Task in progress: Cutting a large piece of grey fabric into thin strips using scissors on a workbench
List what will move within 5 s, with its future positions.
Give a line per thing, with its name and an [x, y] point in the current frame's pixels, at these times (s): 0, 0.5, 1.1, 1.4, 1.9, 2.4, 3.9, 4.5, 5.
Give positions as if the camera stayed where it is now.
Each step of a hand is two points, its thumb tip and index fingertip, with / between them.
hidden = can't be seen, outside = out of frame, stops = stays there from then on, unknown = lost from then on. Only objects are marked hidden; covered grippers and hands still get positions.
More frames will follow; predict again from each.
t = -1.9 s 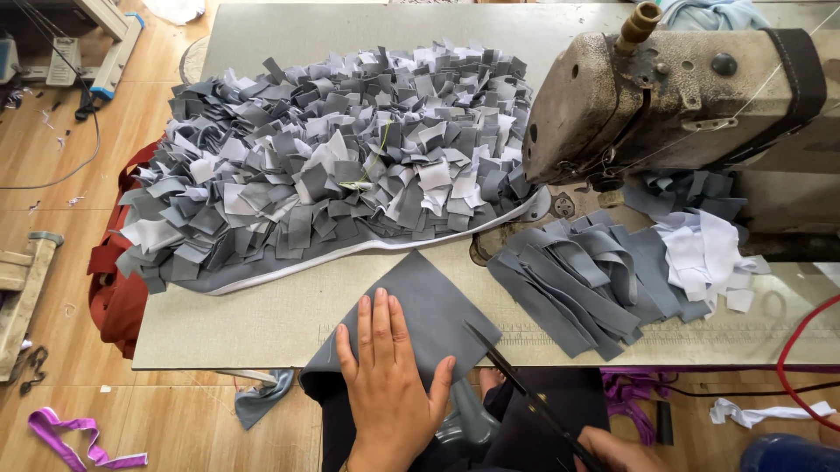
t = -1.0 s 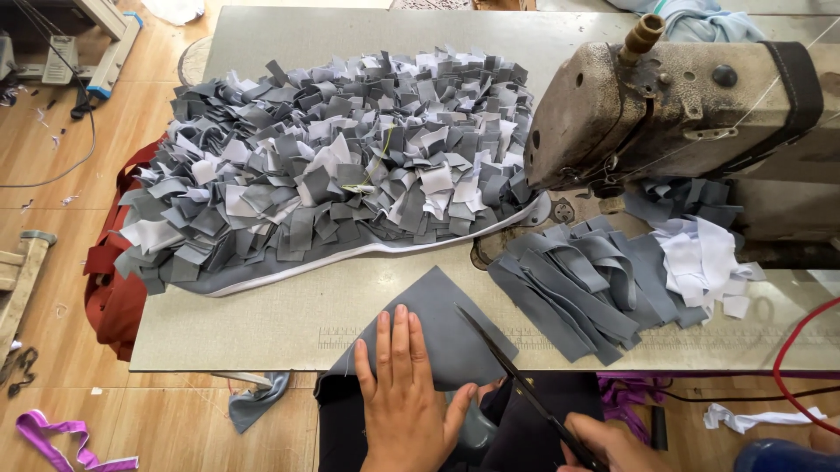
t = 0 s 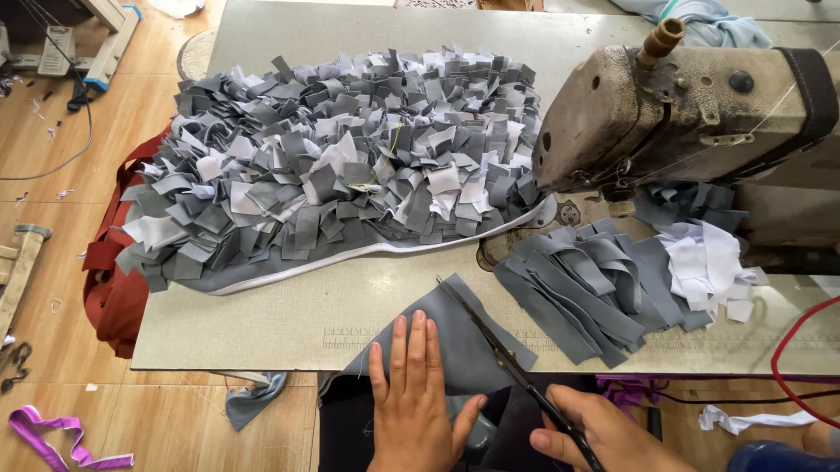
black scissors: [516, 371] [516, 376] [525, 374] [546, 369] [540, 384] [544, 374] [545, 376] [545, 380] [573, 424]
large grey fabric piece: [440, 341] [438, 344] [438, 344] [437, 343] [436, 330] [439, 325] [449, 313] [447, 315] [439, 310]
thin grey fabric strip: hidden [501, 328] [501, 328] [514, 318] [528, 311] stops
left hand: [488, 394]/[429, 323] [487, 394]/[432, 324] [485, 391]/[432, 323] [480, 388]/[434, 321] [476, 366]/[455, 311] [358, 380]/[323, 358] [444, 355]/[436, 340] [454, 347]/[427, 310] [455, 353]/[412, 289]
right hand: [525, 433]/[537, 435] [535, 432]/[561, 443] [537, 430]/[579, 435] [554, 421]/[593, 431] [563, 456]/[598, 461] [565, 434]/[614, 440] [555, 434]/[589, 443] [553, 439]/[587, 442] outside

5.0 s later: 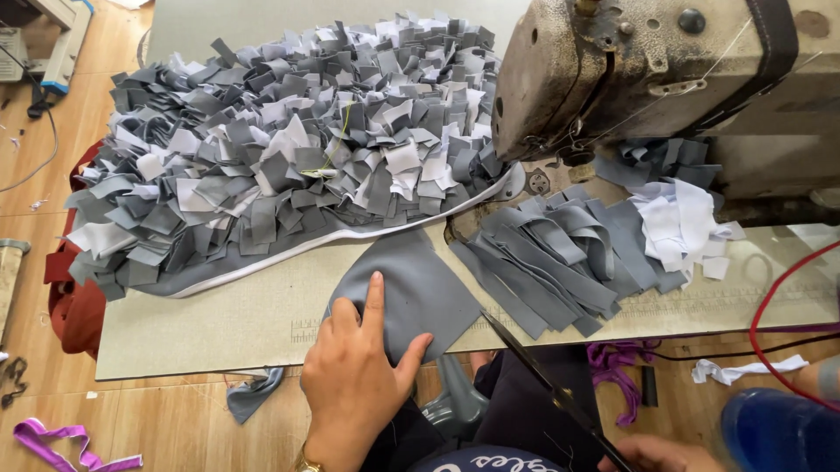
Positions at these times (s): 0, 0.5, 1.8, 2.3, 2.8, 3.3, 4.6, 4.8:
black scissors: [556, 395] hidden [505, 361] [507, 370] [496, 359] [494, 350] [546, 404] [520, 387]
large grey fabric piece: [407, 296] [403, 298] [407, 301] [422, 316] [420, 318] [415, 319] [393, 300] [390, 300]
left hand: [426, 338]/[377, 277] [430, 337]/[376, 274] [440, 349]/[369, 283] [436, 348]/[384, 293] [437, 350]/[383, 294] [437, 349]/[384, 292] [416, 329]/[363, 279] [422, 330]/[364, 277]

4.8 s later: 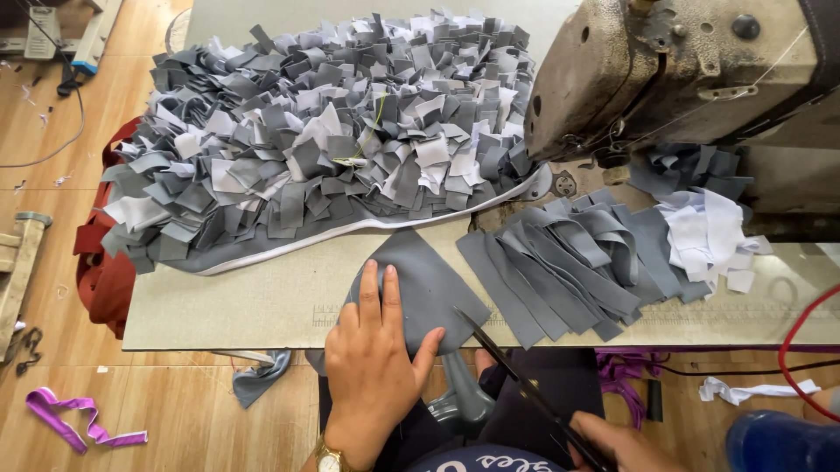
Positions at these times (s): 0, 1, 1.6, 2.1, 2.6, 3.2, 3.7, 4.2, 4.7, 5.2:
black scissors: [530, 391] [508, 369] [508, 361] [504, 357] [496, 346] [608, 338] [631, 320] [569, 354] [542, 350] [550, 349]
large grey fabric piece: [409, 294] [414, 297] [420, 298] [422, 304] [417, 309] [420, 311] [419, 309] [439, 301] [422, 330] [435, 303]
pile of grey fabric strips: [585, 265] [585, 265] [585, 265] [585, 265] [585, 265] [609, 256] [627, 248] [609, 250] stops
left hand: [440, 326]/[386, 269] [452, 337]/[386, 275] [444, 329]/[400, 294] [450, 340]/[407, 301] [431, 330]/[410, 301] [429, 328]/[410, 302] [427, 327]/[408, 301] [458, 313]/[435, 282] [377, 365]/[348, 327] [347, 317]/[342, 313]
right hand: outside/[568, 427] [517, 437]/[548, 434] [515, 420]/[545, 428] [509, 410]/[505, 400] [498, 395]/[520, 404] [595, 368]/[616, 384] [627, 339]/[659, 370] [601, 412]/[597, 398] [561, 406]/[590, 417] [563, 403]/[608, 408]

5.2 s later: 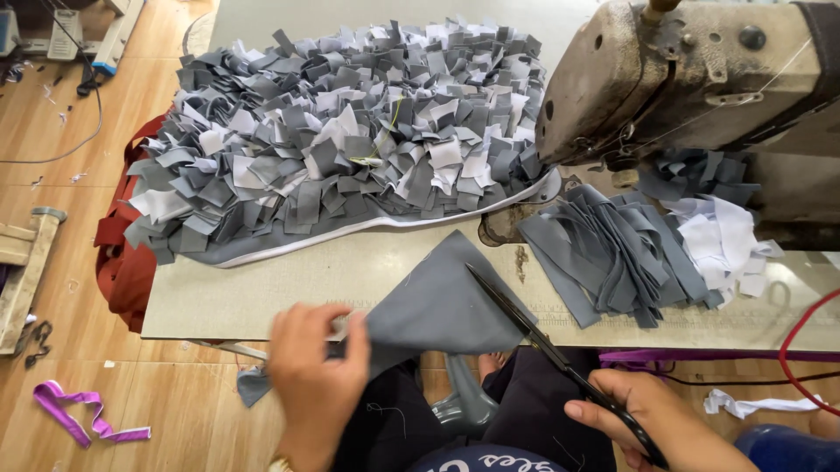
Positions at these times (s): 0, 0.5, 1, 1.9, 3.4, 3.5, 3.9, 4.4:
black scissors: [553, 354] [548, 353] [554, 361] [543, 353] hidden hidden [532, 378] [527, 368]
large grey fabric piece: [441, 304] [433, 310] [427, 310] [461, 297] [429, 293] stops
left hand: [355, 316]/[350, 312] [329, 288]/[322, 297] [353, 369]/[331, 340] [430, 340]/[434, 349] [460, 322]/[419, 263] [463, 324]/[414, 262] [468, 325]/[415, 264] [470, 331]/[420, 269]

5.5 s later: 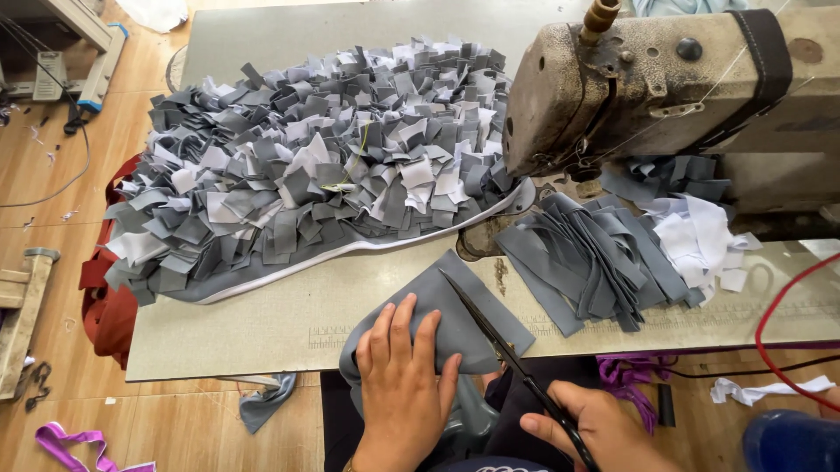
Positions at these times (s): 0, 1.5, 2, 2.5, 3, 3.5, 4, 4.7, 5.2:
black scissors: [514, 362] [559, 378] [524, 389] [530, 385] [514, 377] [512, 376] [517, 374] [541, 364] [553, 360]
large grey fabric piece: [427, 320] [412, 314] [408, 314] [416, 313] [417, 314] [430, 321] [436, 322] [423, 327] [451, 308]
thin grey fabric strip: hidden hidden hidden hidden hidden hidden hidden [502, 306] [544, 294]
left hand: [458, 355]/[436, 316] [438, 341]/[397, 289] [436, 333]/[390, 285] [436, 340]/[387, 292] [443, 344]/[392, 296] [450, 353]/[422, 324] [454, 359]/[425, 330] [440, 358]/[425, 317] [464, 329]/[459, 291]
right hand: [523, 422]/[531, 422] [596, 459]/[613, 451] [552, 467]/[568, 455] [562, 454]/[591, 457] [527, 434]/[562, 434] [520, 435]/[552, 434] [534, 435]/[571, 440] [539, 405]/[574, 415] [570, 409]/[594, 425]

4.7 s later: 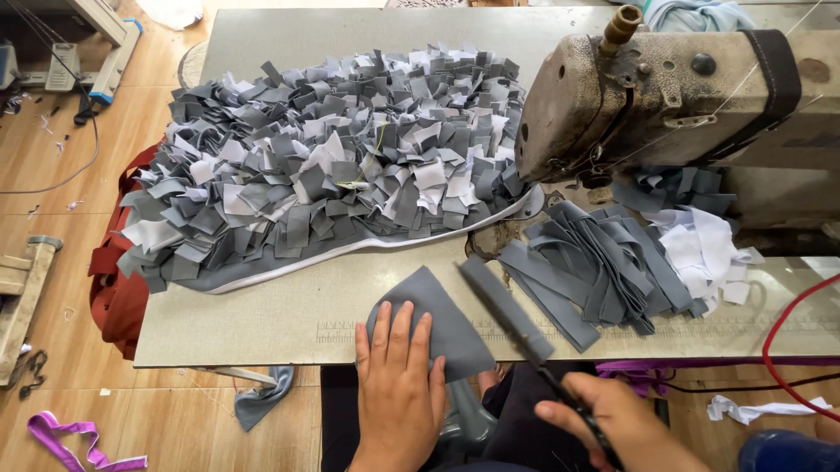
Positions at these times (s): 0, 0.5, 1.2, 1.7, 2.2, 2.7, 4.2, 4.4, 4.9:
black scissors: [541, 368] [553, 364] [539, 357] [560, 389] [546, 393] [532, 396] [529, 378] [530, 376] [520, 376]
large grey fabric piece: [427, 325] [455, 308] [436, 299] [417, 298] [420, 306] [421, 309] [433, 318] [432, 320] [426, 333]
thin grey fabric strip: [507, 307] [547, 297] stops
left hand: [442, 357]/[429, 316] [467, 329]/[463, 292] [392, 345]/[423, 314] [438, 339]/[429, 294] [447, 344]/[418, 293] [458, 347]/[423, 297] [468, 357]/[432, 301] [468, 360]/[433, 306] [464, 366]/[442, 324]
right hand: [538, 408]/[572, 419] [568, 414]/[591, 430] [546, 410]/[585, 418] outside/[597, 462] unknown

